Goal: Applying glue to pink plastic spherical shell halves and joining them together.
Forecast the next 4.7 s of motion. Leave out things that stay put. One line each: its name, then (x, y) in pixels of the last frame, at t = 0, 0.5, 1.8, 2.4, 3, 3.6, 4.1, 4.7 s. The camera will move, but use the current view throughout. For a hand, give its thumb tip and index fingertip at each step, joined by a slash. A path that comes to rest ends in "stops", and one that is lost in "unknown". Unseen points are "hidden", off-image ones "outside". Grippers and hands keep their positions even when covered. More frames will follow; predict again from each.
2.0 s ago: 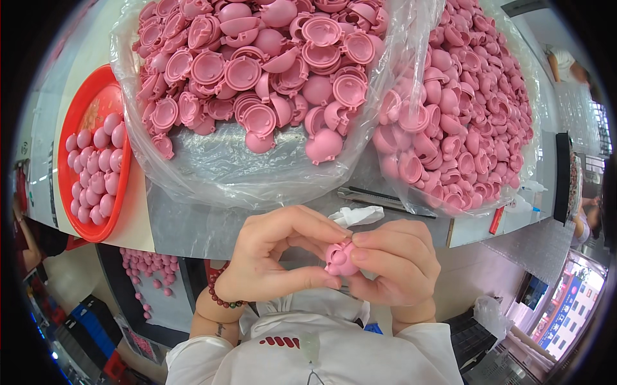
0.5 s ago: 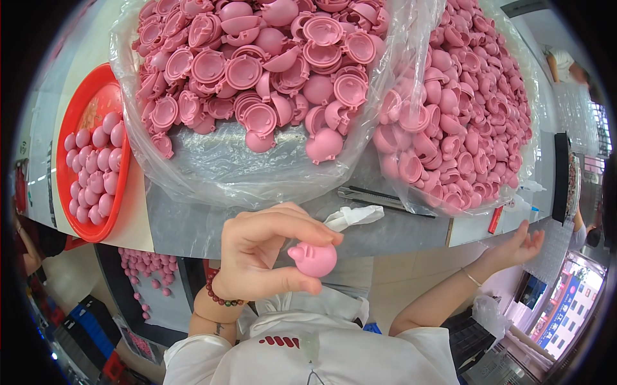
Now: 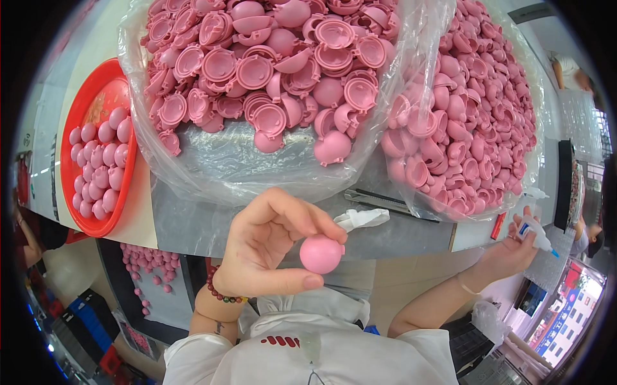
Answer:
pink plastic ball: (320, 254) (322, 252) (341, 249) (332, 245) (84, 185) hidden hidden hidden
glue bottle with blue nozzle: (535, 234) (413, 229) (421, 260) (408, 233) (380, 227) (419, 236) (418, 240) (447, 246)
crumpled white tissue: (362, 218) (362, 218) (366, 269) (364, 241) (341, 222) stops
pink rimmed shell half: (268, 142) (268, 142) (268, 142) (268, 142) (268, 142) (268, 142) (272, 164) (347, 237)
pink rimmed shell half: (269, 119) (269, 119) (269, 119) (269, 119) (269, 119) (269, 119) (277, 133) (282, 142)
left hand: (324, 288)/(303, 231) (330, 289)/(304, 227) (342, 271)/(336, 245) (332, 275)/(314, 229) (90, 182)/(79, 174) (284, 185)/(285, 149) (269, 185)/(274, 154) (333, 246)/(339, 203)
right hand: (533, 229)/(535, 217) (403, 244)/(396, 215) (416, 295)/(392, 252) (409, 250)/(393, 229) (371, 243)/(369, 211) (414, 253)/(396, 223) (412, 260)/(394, 228) (428, 263)/(440, 213)

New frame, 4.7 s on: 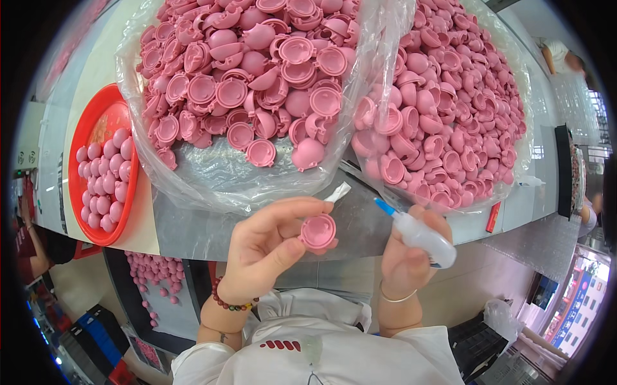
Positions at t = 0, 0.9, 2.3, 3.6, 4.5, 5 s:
glue bottle with blue nozzle: (422, 238) (394, 293) (411, 284) (437, 293) (511, 195) (511, 195)
pink rimmed shell half: (318, 232) (329, 245) (329, 247) (325, 241) (318, 243) (310, 237)
left hand: (311, 243)/(317, 204) (312, 267)/(326, 218) (320, 268)/(326, 221) (319, 269)/(316, 213) (315, 276)/(318, 217) (288, 250)/(307, 206)
right hand: (409, 257)/(421, 207) (360, 334)/(374, 264) (392, 328)/(398, 252) (433, 336)/(436, 267) (525, 209)/(541, 219) (454, 169)/(462, 149)

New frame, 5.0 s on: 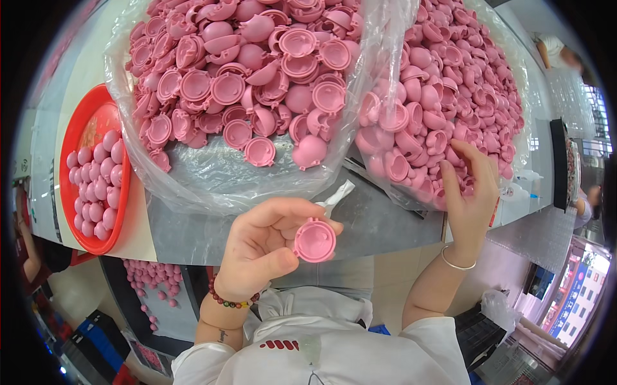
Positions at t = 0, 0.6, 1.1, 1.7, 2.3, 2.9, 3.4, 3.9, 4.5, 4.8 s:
pink rimmed shell half: (315, 241) (316, 238) (313, 240) (323, 239) (325, 243) (320, 242) (322, 239) (324, 244) (323, 239) (328, 239)
pink domed shell half: hidden (365, 229) (362, 226) (359, 224) (373, 242) (370, 248) (372, 244) (380, 236) (377, 236) (344, 241)
left hand: (293, 255)/(309, 207) (300, 254)/(306, 201) (295, 254)/(305, 204) (311, 263)/(310, 203) (310, 264)/(322, 213) (304, 256)/(314, 207) (304, 260)/(311, 204) (310, 268)/(317, 212) (306, 262)/(322, 209) (320, 264)/(326, 209)
right hand: (454, 164)/(463, 144) (366, 248)/(361, 220) (369, 242)/(370, 214) (366, 240)/(371, 210) (352, 273)/(388, 215) (353, 268)/(378, 223) (352, 271)/(385, 219) (359, 265)/(394, 209) (355, 267)/(388, 208) (342, 266)/(359, 216)

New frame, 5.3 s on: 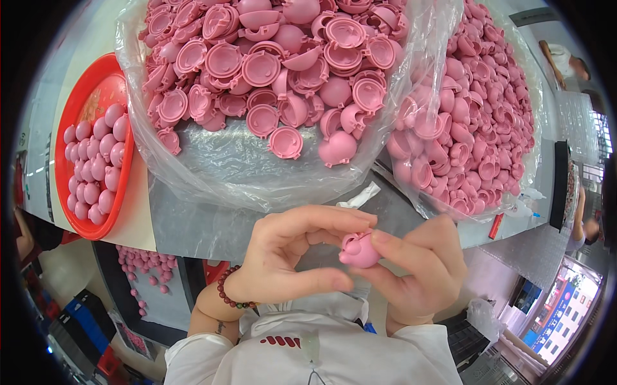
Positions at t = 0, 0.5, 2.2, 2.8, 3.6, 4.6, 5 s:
glue bottle with blue nozzle: (521, 210) (521, 210) (445, 234) (444, 241) (425, 259) (432, 313) (435, 310)
pink rimmed shell half: (354, 244) (345, 252) (91, 169) hidden hidden hidden hidden
pink domed shell half: (362, 252) (347, 262) (91, 176) hidden hidden hidden hidden
pink rimmed shell half: (285, 142) (285, 142) (285, 142) (285, 139) (358, 259) (352, 248) (353, 251)
left hand: (353, 285)/(353, 220) (352, 297)/(353, 233) (113, 181)/(95, 165) (295, 199)/(294, 160) (351, 285)/(346, 232) (344, 277)/(338, 217) (345, 279)/(338, 221)
right hand: (350, 268)/(377, 236) (415, 274)/(443, 244) (439, 250)/(421, 212) (437, 254)/(420, 218) (399, 276)/(388, 240) (380, 350)/(404, 282) (383, 348)/(409, 279)

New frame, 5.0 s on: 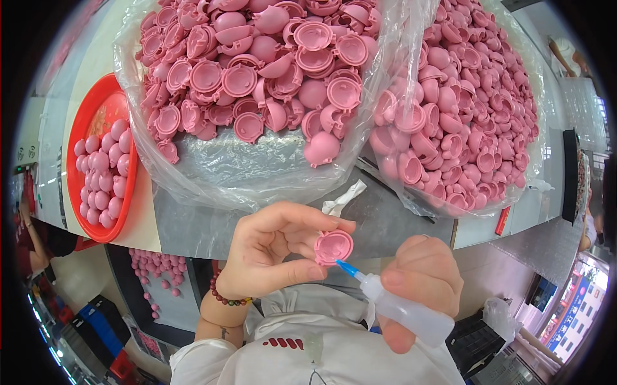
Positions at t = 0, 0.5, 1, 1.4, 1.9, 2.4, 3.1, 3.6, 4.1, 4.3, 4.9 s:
glue bottle with blue nozzle: (407, 309) (410, 304) (417, 299) (412, 311) (478, 279) (536, 206) (524, 198) stops
pink rimmed shell half: (334, 247) (331, 248) (330, 248) (328, 244) (324, 245) (308, 244) (311, 241) (317, 249) (315, 252) (312, 252) (306, 253)
pink domed shell half: hidden hidden hidden hidden hidden hidden hidden hidden (487, 163) (495, 178) (372, 221)
left hand: (327, 276)/(321, 220) (327, 277)/(320, 221) (327, 278)/(318, 221) (325, 274)/(314, 217) (311, 270)/(318, 209) (290, 253)/(314, 202) (292, 256)/(312, 204) (309, 280)/(310, 215) (313, 294)/(311, 222) (306, 287)/(310, 220) (291, 275)/(303, 222)
right hand: (362, 346)/(385, 276) (400, 362)/(400, 267) (389, 343)/(406, 261) (376, 350)/(398, 278) (474, 317)/(500, 244) (532, 203)/(544, 204) (475, 179)/(485, 160) (456, 173)/(466, 154) (492, 168)/(496, 157) (499, 179)/(496, 164) (374, 234)/(367, 223)

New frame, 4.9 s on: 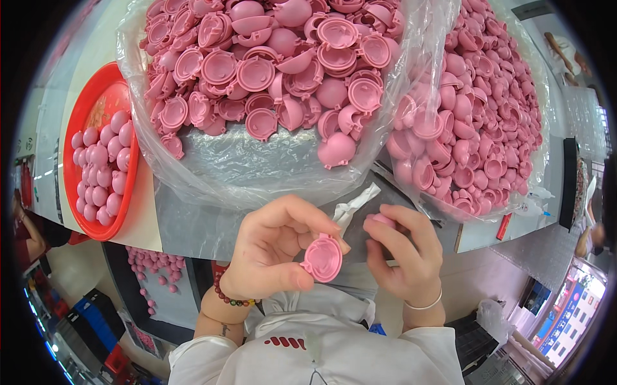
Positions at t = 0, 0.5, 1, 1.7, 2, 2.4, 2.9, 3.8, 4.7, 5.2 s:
glue bottle with blue nozzle: (531, 208) (531, 208) (531, 208) (531, 208) (531, 208) (531, 208) (531, 208) (531, 208) (526, 251) (421, 265)
pink rimmed shell half: (323, 259) (340, 247) (343, 253) (336, 254) (336, 265) (339, 261) (342, 284) (87, 181) hidden hidden
pink domed shell half: (382, 224) (365, 215) (357, 254) (338, 265) (338, 274) (341, 270) (346, 293) (88, 187) hidden hidden
pink rimmed shell half: (261, 123) (261, 123) (261, 123) (261, 123) (261, 123) (261, 123) (261, 123) (261, 123) (311, 251) (351, 247)
left hand: (312, 284)/(318, 225) (335, 281)/(330, 212) (346, 284)/(345, 230) (346, 300)/(344, 240) (343, 304)/(340, 254) (346, 300)/(343, 253) (323, 290)/(347, 254) (96, 184)/(79, 173) (302, 247)/(291, 216) (348, 274)/(355, 247)
right hand: (384, 237)/(379, 227) (377, 231)/(382, 206) (353, 264)/(375, 238) (349, 286)/(367, 266) (315, 305)/(336, 228) (320, 292)/(337, 231) (323, 297)/(344, 266) (530, 239)/(542, 242) (523, 251)/(520, 226) (401, 275)/(388, 243)

